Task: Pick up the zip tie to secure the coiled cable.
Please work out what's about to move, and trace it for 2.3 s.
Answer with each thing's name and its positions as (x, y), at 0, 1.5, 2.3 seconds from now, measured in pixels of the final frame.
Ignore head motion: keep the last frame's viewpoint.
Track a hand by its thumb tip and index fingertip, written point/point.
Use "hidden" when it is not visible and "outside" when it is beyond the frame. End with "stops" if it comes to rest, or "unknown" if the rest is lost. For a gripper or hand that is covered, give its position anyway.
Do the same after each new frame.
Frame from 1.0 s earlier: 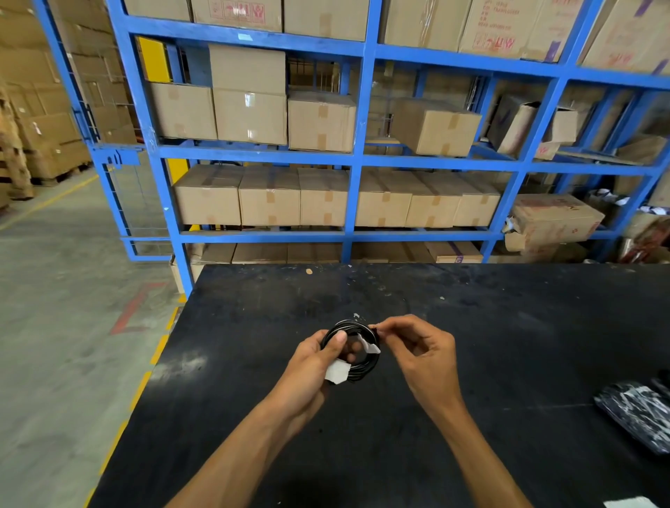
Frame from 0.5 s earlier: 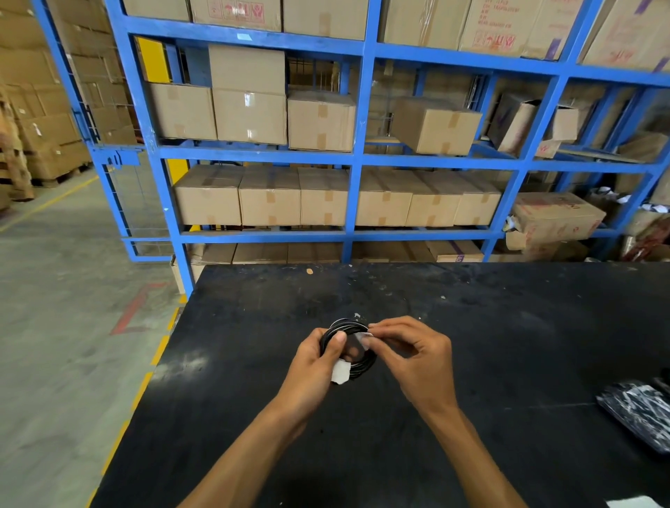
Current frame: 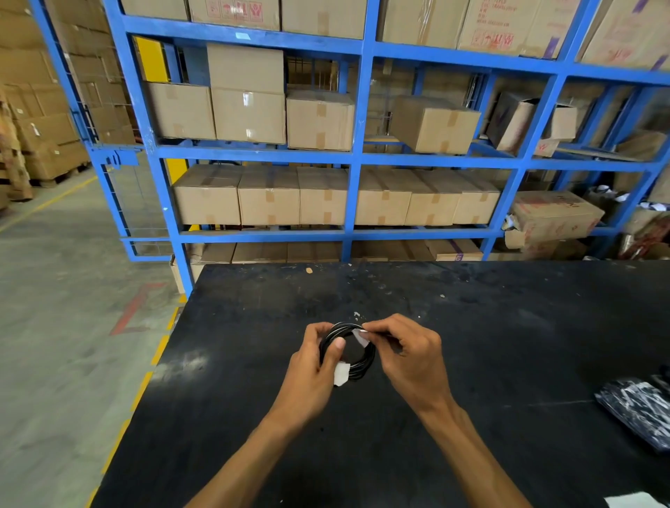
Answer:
coiled black cable with white labels: (348, 351) (318, 367) (295, 416)
left hand: (341, 336)/(342, 331) (310, 346)/(312, 346) (284, 408)/(282, 399)
right hand: (366, 331)/(368, 328) (329, 343)/(349, 329) (319, 410)/(317, 396)

